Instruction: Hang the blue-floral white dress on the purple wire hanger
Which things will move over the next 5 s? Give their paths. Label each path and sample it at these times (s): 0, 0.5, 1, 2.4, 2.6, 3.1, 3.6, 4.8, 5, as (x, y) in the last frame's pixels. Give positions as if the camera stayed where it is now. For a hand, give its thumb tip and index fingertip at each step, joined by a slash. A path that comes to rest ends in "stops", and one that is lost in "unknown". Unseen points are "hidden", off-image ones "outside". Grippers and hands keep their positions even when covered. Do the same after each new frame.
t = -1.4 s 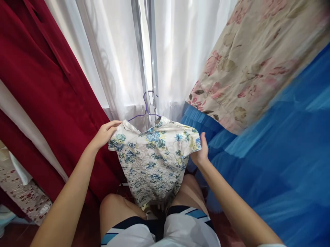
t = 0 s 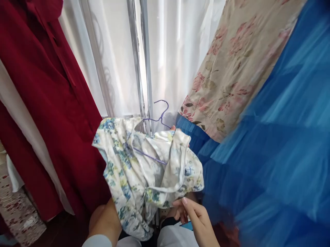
blue-floral white dress: hidden hidden (146, 168) (146, 164) (144, 163) (150, 167) (151, 156) (155, 201) (157, 185)
right hand: (183, 200)/(172, 207) (186, 202)/(176, 210) (159, 191)/(159, 185) (153, 151)/(156, 161) (152, 133)/(153, 139) (152, 134)/(155, 141) (158, 156)/(162, 163) (160, 183)/(158, 178) (169, 168)/(169, 163)

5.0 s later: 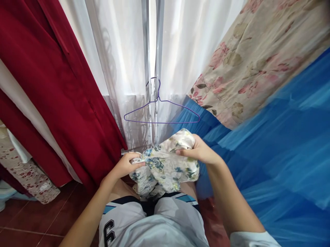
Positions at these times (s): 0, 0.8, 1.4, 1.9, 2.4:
blue-floral white dress: (162, 166) (147, 151) (158, 149) (163, 146) (159, 147)
left hand: (144, 164)/(138, 166) (117, 120)/(118, 124) (139, 112)/(138, 113) (137, 114)/(135, 116) (126, 121)/(125, 120)
right hand: (177, 151)/(177, 146) (174, 130)/(174, 134) (197, 123)/(201, 113) unknown

